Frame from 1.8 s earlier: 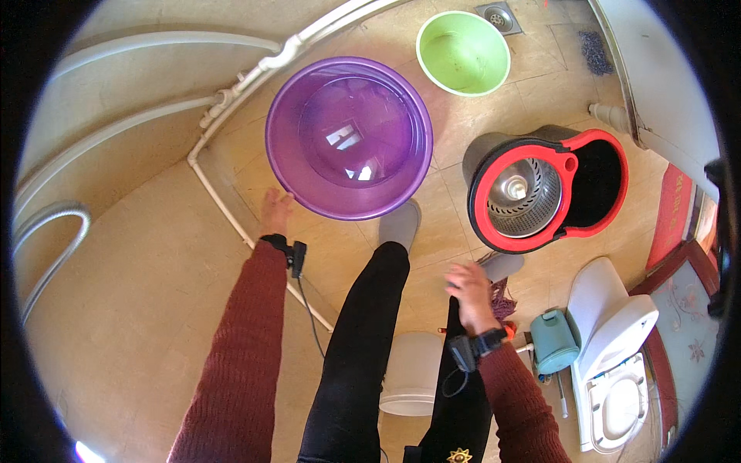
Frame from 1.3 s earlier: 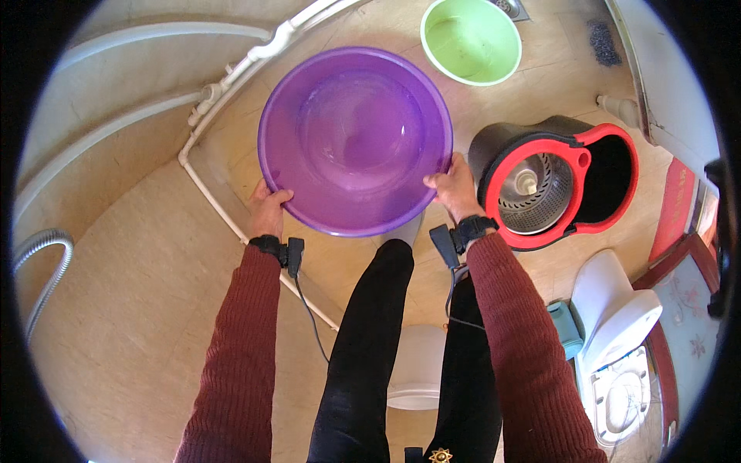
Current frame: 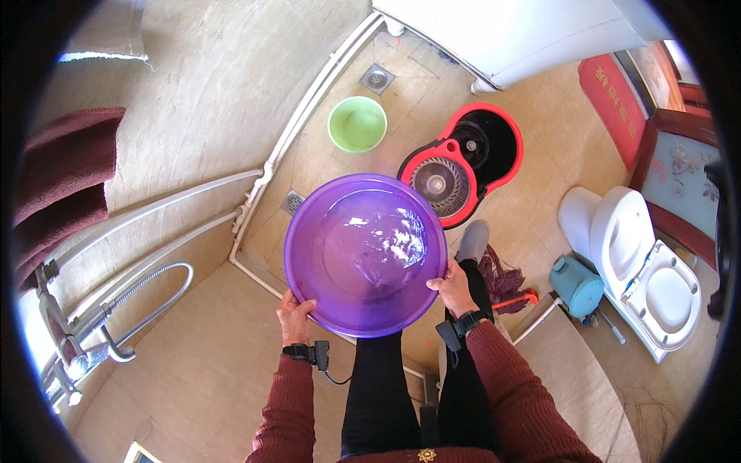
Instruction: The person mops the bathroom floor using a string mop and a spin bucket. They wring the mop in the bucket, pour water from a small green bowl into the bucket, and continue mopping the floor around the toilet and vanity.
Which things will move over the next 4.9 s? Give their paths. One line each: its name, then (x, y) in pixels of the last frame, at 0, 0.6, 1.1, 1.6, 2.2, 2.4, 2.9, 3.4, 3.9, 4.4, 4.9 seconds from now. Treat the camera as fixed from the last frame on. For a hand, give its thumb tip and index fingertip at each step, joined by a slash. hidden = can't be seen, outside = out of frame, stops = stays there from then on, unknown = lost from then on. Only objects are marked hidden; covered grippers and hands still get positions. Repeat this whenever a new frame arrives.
purple plastic basin: (366, 255) (343, 237) (332, 216) stops
flat mop with metal handle: hidden (434, 432) (434, 432) (434, 432) (434, 432) (434, 432) outside outside outside outside outside
left hand: (313, 302)/(307, 285) (301, 277)/(295, 263) (299, 259)/(289, 254) (282, 292)/(273, 276) (307, 274)/(307, 237) (309, 266)/(318, 232) (381, 249)/(394, 219) (391, 236)/(390, 210) (369, 281)/(373, 246) (315, 295)/(319, 267) (302, 309)/(303, 285)
right hand: (428, 281)/(431, 265) (394, 252)/(397, 241) (373, 233)/(382, 223) (488, 289)/(487, 269) (453, 452)/(454, 453) (427, 455)/(421, 459) outside outside outside unknown

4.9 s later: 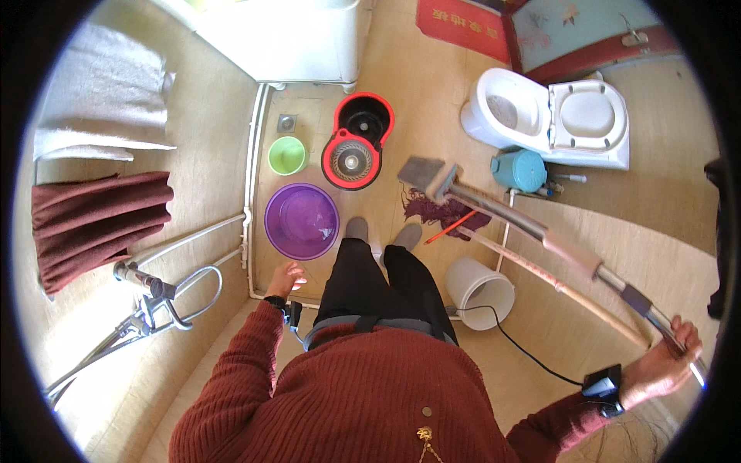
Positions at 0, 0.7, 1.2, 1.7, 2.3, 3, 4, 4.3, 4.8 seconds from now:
purple plastic basin: (302, 221) (302, 221) (302, 221) (302, 221) (302, 221) (308, 218) (321, 174) (335, 155) (317, 167)
flat mop with metal handle: (570, 251) (585, 179) (529, 114) (501, 153) (550, 140) (569, 137) (507, 180) (500, 184) (497, 187)
left hand: (299, 274)/(296, 262) (289, 301)/(286, 295) (298, 281)/(293, 274) (319, 291)/(312, 288) (321, 263)/(322, 269) (330, 256)/(325, 254) (309, 226)/(308, 225) (318, 199)/(312, 195) (301, 214)/(299, 213)

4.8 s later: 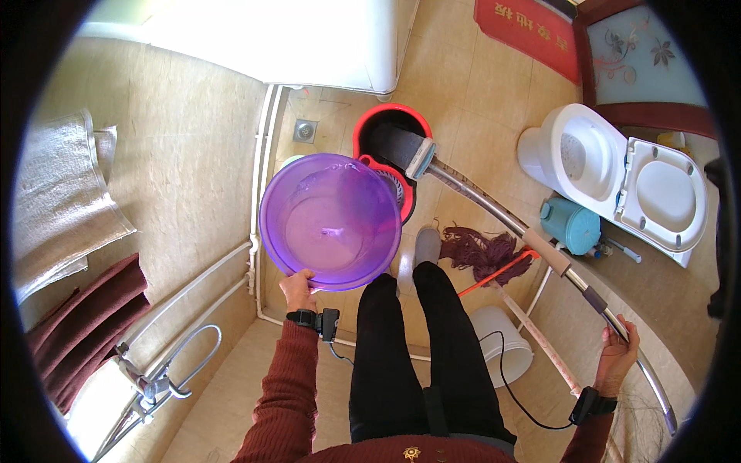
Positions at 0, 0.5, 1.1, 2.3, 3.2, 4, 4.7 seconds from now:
purple plastic basin: (330, 221) (341, 205) (305, 240) (275, 225) (272, 205) (292, 261) (300, 274)
flat mop with metal handle: (545, 250) (545, 249) (552, 248) (558, 255) (558, 254) (555, 231) (557, 171)
left hand: (310, 270)/(307, 269) (320, 248)/(317, 248) (294, 290)/(291, 289) (255, 238)/(259, 244) (254, 213)/(237, 206) (271, 290)/(257, 277) (292, 308)/(280, 302)
right hand: (634, 329)/(627, 321) (636, 327)/(628, 319) (639, 324)/(631, 316) (644, 333)/(635, 324) (643, 334)/(636, 326) (670, 335)/(661, 314) unknown

